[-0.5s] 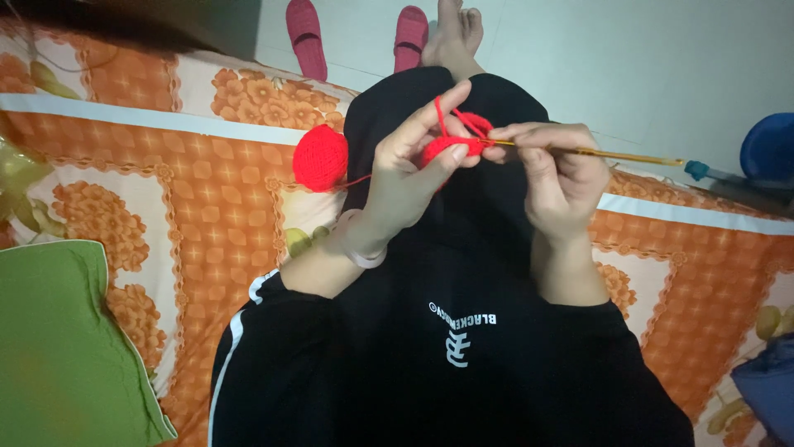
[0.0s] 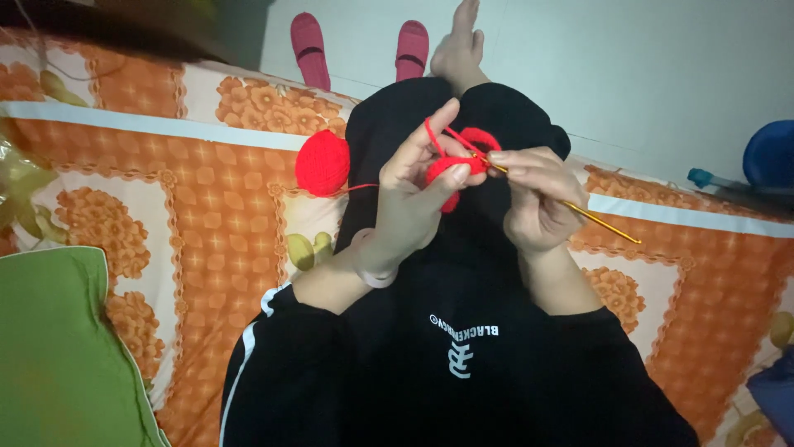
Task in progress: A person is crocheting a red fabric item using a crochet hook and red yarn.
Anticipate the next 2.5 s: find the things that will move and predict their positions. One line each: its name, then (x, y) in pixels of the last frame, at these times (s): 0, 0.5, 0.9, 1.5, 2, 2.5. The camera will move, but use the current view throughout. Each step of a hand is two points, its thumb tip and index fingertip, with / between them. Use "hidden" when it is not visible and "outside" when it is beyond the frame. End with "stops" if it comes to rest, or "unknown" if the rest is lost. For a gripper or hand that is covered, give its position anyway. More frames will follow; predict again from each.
gold crochet hook: (558, 199) (524, 225) (542, 215) (557, 229) (544, 188) (548, 203)
red crocheted piece: (460, 165) (459, 164) (463, 183) (450, 197) stops
left hand: (466, 168)/(450, 106) (466, 186)/(431, 130) (468, 187)/(451, 122) (459, 194)/(448, 135) (473, 200)/(461, 150) (464, 200)/(456, 160)
right hand: (509, 172)/(506, 172) (487, 191)/(483, 190) (509, 195)/(508, 188) (522, 206)/(516, 213) (511, 184)/(510, 184) (514, 192)/(514, 184)

